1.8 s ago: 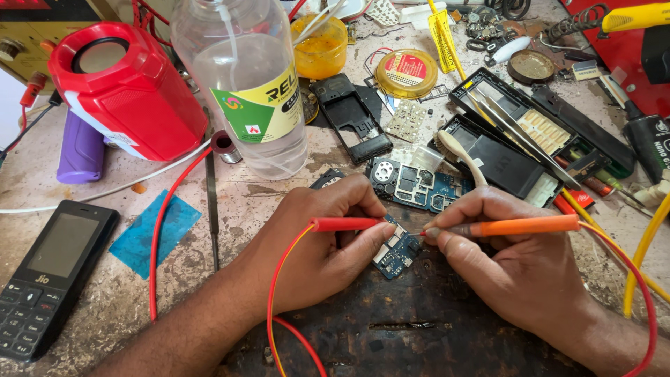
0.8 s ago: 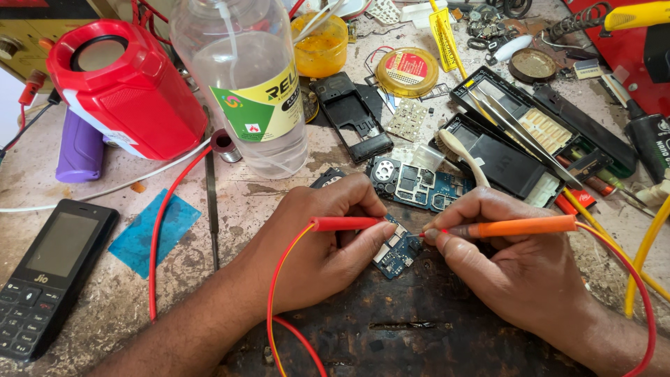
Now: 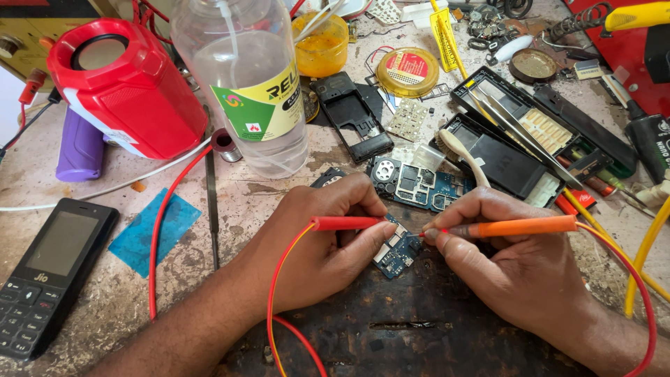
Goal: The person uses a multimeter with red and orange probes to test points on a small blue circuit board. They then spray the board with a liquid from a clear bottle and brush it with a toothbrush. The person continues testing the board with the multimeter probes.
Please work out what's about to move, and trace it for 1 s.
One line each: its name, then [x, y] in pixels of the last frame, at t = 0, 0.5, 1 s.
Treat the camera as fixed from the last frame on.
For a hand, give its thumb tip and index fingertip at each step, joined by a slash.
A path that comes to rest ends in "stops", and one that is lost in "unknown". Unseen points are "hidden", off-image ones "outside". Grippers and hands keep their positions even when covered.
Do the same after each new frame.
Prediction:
orange multimeter probe: [508, 227] [513, 225] [474, 258]
right hand: [444, 241]/[441, 232] [447, 232]/[444, 221] [438, 231]/[429, 208]

